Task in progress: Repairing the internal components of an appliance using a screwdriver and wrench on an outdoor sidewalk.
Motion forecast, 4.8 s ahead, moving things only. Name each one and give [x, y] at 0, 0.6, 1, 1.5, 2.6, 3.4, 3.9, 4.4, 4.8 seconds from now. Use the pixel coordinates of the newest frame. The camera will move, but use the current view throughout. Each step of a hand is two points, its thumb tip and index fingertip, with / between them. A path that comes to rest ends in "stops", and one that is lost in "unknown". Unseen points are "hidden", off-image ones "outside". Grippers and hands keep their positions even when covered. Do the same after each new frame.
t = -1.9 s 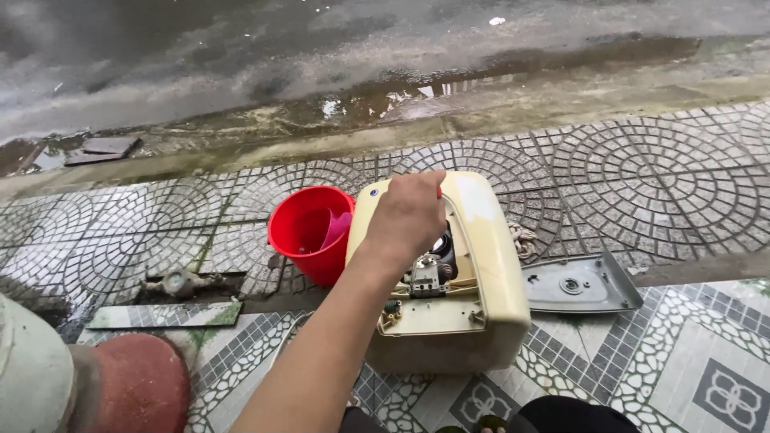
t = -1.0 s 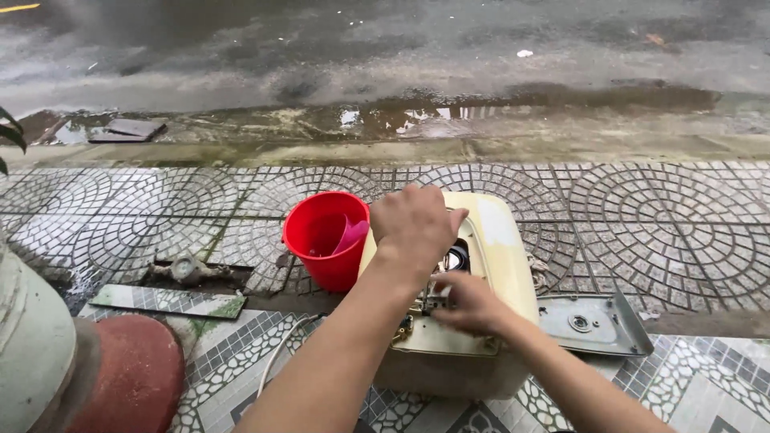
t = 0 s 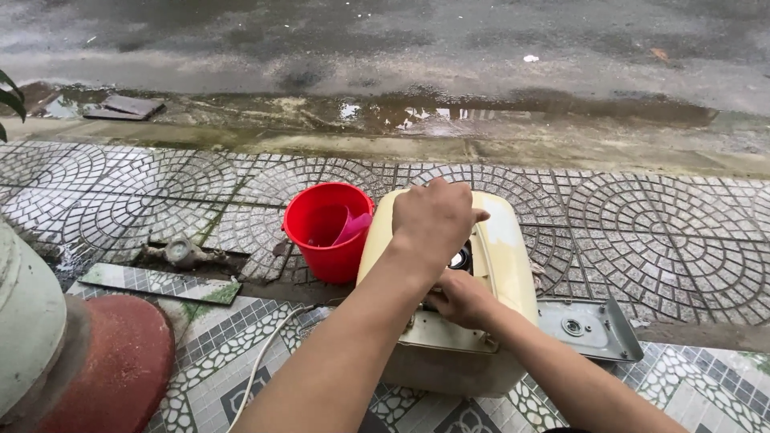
left hand: [482, 210]/[453, 214] [485, 217]/[450, 220] [485, 209]/[452, 222] [479, 211]/[463, 221] [464, 209]/[457, 213] [448, 247]/[436, 229] [442, 203]/[439, 176] [447, 240]/[446, 217] [436, 200]/[424, 187]
right hand: [427, 296]/[429, 293] [423, 298]/[430, 291] [429, 294]/[440, 288] [431, 288]/[442, 291] [431, 290]/[439, 294] [433, 303]/[439, 293] [445, 289]/[435, 271] [478, 271]/[466, 267] [476, 273]/[469, 268]

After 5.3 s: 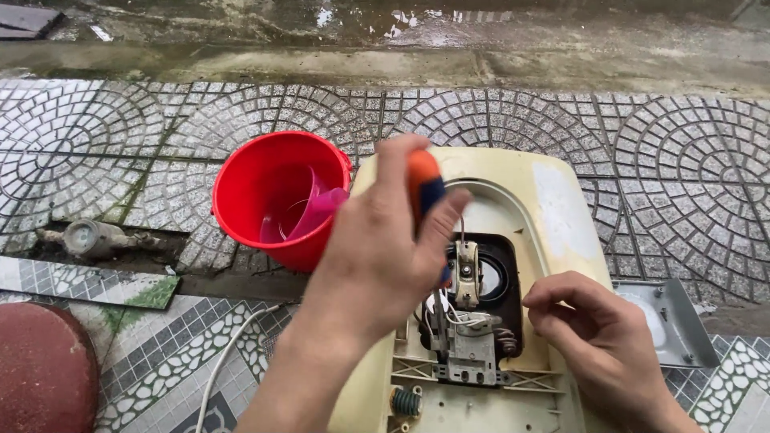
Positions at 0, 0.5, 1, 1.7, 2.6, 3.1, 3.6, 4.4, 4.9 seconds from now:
orange and blue screwdriver: [430, 210] [465, 217] [442, 220] [487, 386] [302, 305] [376, 267] [386, 238] [396, 230] [412, 200]
left hand: [466, 196]/[438, 161] [499, 219]/[471, 154] [474, 228]/[447, 151] [568, 398]/[559, 401] [468, 340]/[445, 290] [389, 268]/[359, 211] [388, 199]/[370, 170] [400, 190]/[383, 172] [421, 190]/[403, 166]
right hand: [537, 317]/[527, 308] [467, 386]/[467, 353] [477, 388]/[494, 374] [508, 381]/[479, 333] [481, 380]/[510, 379] [478, 385]/[503, 374] [478, 382]/[500, 371] [479, 379]/[503, 373] [482, 379]/[507, 376]

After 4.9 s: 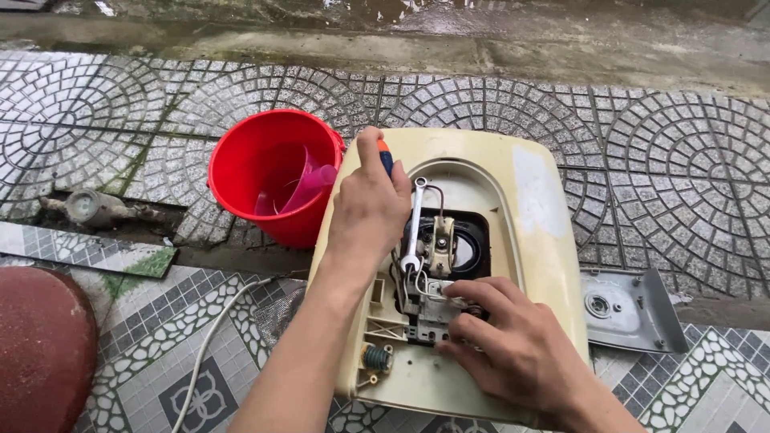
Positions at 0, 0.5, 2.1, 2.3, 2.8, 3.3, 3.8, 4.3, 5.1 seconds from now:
cream water heater: [448, 274] [448, 274] [454, 259] [455, 252] [461, 215] [467, 226] [479, 241] [472, 243] [458, 202]
orange and blue screwdriver: [386, 174] [376, 177] [357, 201] [365, 186] [384, 100] [382, 123] [373, 150] [369, 155] [373, 86]
left hand: [395, 164]/[379, 142] [380, 155]/[369, 139] [352, 160]/[341, 146] [357, 142]/[345, 130] [374, 59]/[366, 58] [375, 81]/[365, 75] [348, 99]/[331, 85] [345, 101]/[332, 86] [344, 46]/[353, 58]
right hand: [439, 338]/[462, 336] [442, 337]/[463, 336] [525, 384]/[505, 356] [527, 382]/[505, 344] [506, 238]/[535, 190] [501, 308]/[542, 260] [547, 350]/[559, 323] [534, 352]/[525, 349] [511, 222]/[552, 189]

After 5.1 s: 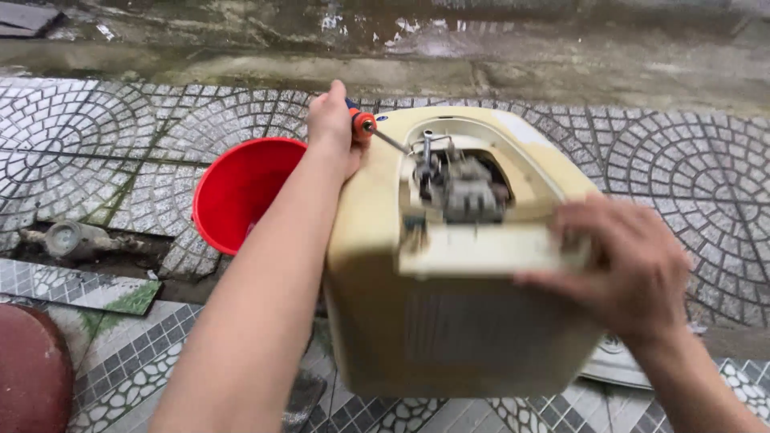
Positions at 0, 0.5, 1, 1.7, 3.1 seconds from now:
cream water heater: [457, 250] [464, 251] [471, 277] [458, 280] [483, 352]
orange and blue screwdriver: [365, 125] [351, 150] [352, 219] [334, 227] [302, 307]
silver combination wrench: [426, 154] [426, 154] [426, 154] [428, 242] [620, 241]
left hand: [333, 86]/[342, 96] [332, 100]/[336, 110] [329, 155]/[334, 147] [308, 168]/[311, 157] [291, 254]/[313, 235]
right hand: [516, 278]/[560, 240] [512, 299]/[558, 258] [621, 354]/[578, 361] [454, 210]/[429, 219] [597, 228]/[588, 249]

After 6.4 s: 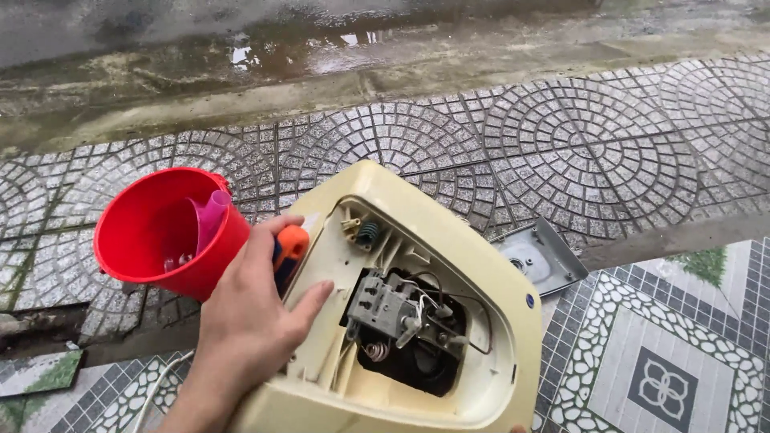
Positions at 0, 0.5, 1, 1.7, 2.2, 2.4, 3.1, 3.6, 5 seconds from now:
cream water heater: [391, 319] [376, 312] [378, 313] [367, 301] [347, 300] [348, 302] [337, 308] [345, 310] [364, 326]
orange and blue screwdriver: [289, 250] [265, 245] [264, 239] [223, 225] [340, 318] [376, 333] [345, 309] [329, 311] [250, 272]
silver combination wrench: hidden hidden hidden hidden hidden [483, 271] [469, 267] [478, 276] [431, 202]
left hand: [329, 286]/[296, 221] [305, 278]/[271, 221] [308, 271]/[271, 219] [255, 232]/[223, 207] [386, 360]/[313, 309] [418, 341]/[362, 336] [377, 320]/[334, 302] [351, 326]/[284, 311] [173, 286]/[188, 286]

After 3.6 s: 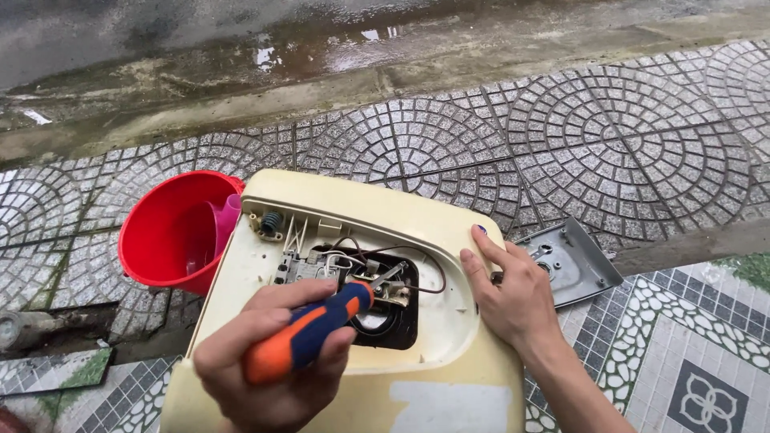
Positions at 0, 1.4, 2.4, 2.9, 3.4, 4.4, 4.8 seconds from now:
cream water heater: [355, 310] [373, 329] [332, 327] [323, 313] [349, 292] [348, 271] [354, 274]
orange and blue screwdriver: [325, 319] [254, 272] [149, 301] [136, 316] [157, 306] [166, 292] [162, 301]
silver combination wrench: [497, 277] [446, 197] [469, 215] [451, 193] [454, 203] [444, 200] [446, 203]
left hand: [350, 335]/[274, 319] [174, 287]/[192, 286] [46, 318]/[84, 324] [35, 330]/[54, 336] [67, 317]/[89, 328] [117, 303]/[100, 314] [116, 303]/[98, 313]
right hand: [467, 254]/[478, 226] [412, 194]/[430, 180] [416, 240]/[426, 215] [410, 224]/[412, 197] [413, 233]/[415, 201] [398, 238]/[420, 192] [399, 238]/[421, 193]

